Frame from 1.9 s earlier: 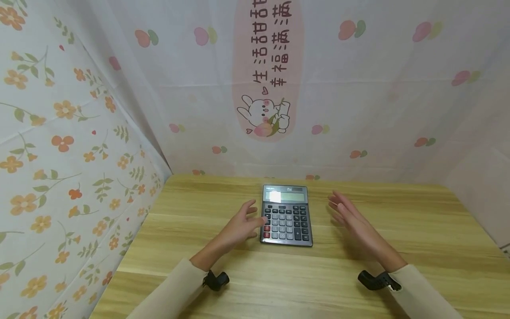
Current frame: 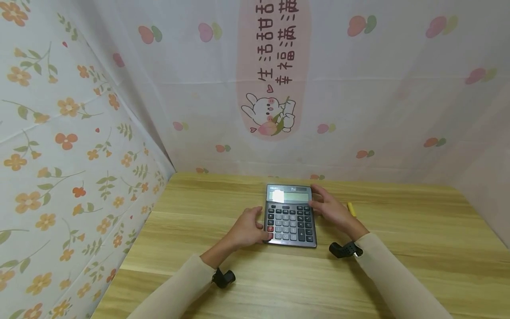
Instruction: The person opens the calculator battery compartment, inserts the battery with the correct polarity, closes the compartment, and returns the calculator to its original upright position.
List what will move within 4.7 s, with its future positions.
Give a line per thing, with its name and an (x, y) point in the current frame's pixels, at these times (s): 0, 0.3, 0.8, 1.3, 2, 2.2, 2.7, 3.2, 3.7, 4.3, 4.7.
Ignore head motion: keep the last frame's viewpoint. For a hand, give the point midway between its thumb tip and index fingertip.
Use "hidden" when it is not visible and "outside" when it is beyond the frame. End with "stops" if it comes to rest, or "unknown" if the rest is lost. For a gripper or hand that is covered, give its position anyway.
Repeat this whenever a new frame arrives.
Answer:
gray and black desktop calculator: (290, 216) (289, 216) (290, 216) (289, 218) (291, 224) (291, 227) (292, 231) (293, 235) stops
left hand: (269, 223) (269, 227) (270, 230) (270, 233) (271, 241) (272, 243) (272, 249) (273, 253) (275, 256) (275, 257) (278, 252)
right hand: (312, 193) (312, 193) (312, 193) (312, 195) (313, 200) (313, 201) (314, 206) (318, 210) (320, 214) stops

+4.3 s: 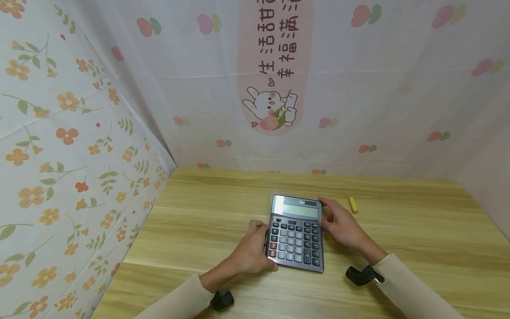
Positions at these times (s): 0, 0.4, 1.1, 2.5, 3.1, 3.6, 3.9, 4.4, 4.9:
gray and black desktop calculator: (295, 232) (297, 231) (297, 221) (299, 217) (306, 224) (313, 230) (316, 238) (313, 250) (310, 250)
small black battery cover: hidden hidden hidden hidden hidden hidden (328, 225) (327, 242) (327, 244)
left hand: (277, 250) (280, 245) (279, 232) (283, 231) (291, 241) (293, 249) (292, 254) (287, 262) (287, 262)
right hand: (322, 210) (324, 210) (325, 202) (335, 199) (345, 200) (344, 203) (341, 211) (334, 222) (330, 226)

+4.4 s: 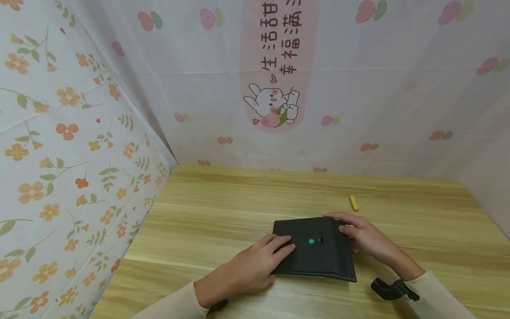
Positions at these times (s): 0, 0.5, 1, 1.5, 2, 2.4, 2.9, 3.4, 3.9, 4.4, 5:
right hand: (335, 221) (331, 225) (327, 237) (324, 245) (325, 244) (326, 247) (324, 247) stops

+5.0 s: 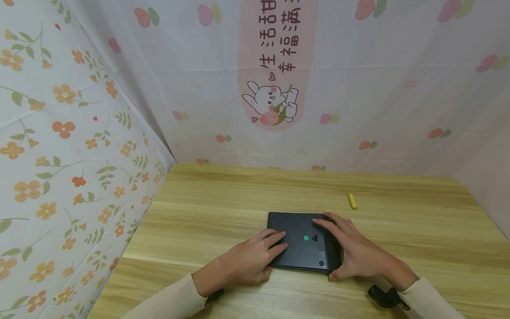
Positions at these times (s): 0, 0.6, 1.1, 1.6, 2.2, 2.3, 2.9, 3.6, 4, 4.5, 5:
left hand: (282, 256) (286, 254) (286, 245) (294, 244) (295, 248) unknown
right hand: (321, 248) (324, 246) (326, 235) (318, 244) (314, 244) (314, 243) (315, 241) (314, 241) (315, 240) (316, 239) (318, 245)

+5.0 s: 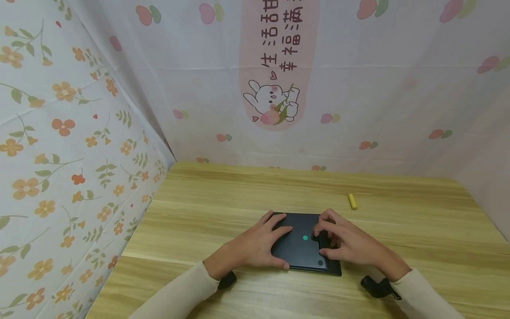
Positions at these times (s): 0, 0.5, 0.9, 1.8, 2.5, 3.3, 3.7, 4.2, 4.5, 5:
small black battery cover: (324, 238) (324, 238) (326, 238) (328, 239) (330, 239) (331, 242) (332, 243) (334, 244) (336, 244) (341, 244)
right hand: (318, 245) (320, 239) (321, 242) (323, 244) (327, 243) (331, 247) (333, 247) (337, 247) (339, 247) (344, 247)

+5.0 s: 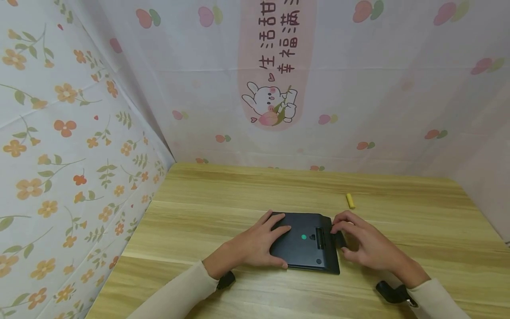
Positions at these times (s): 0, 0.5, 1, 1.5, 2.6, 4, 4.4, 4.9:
small black battery cover: (339, 239) (345, 239) (351, 239) (357, 238) (375, 236) (380, 236) stops

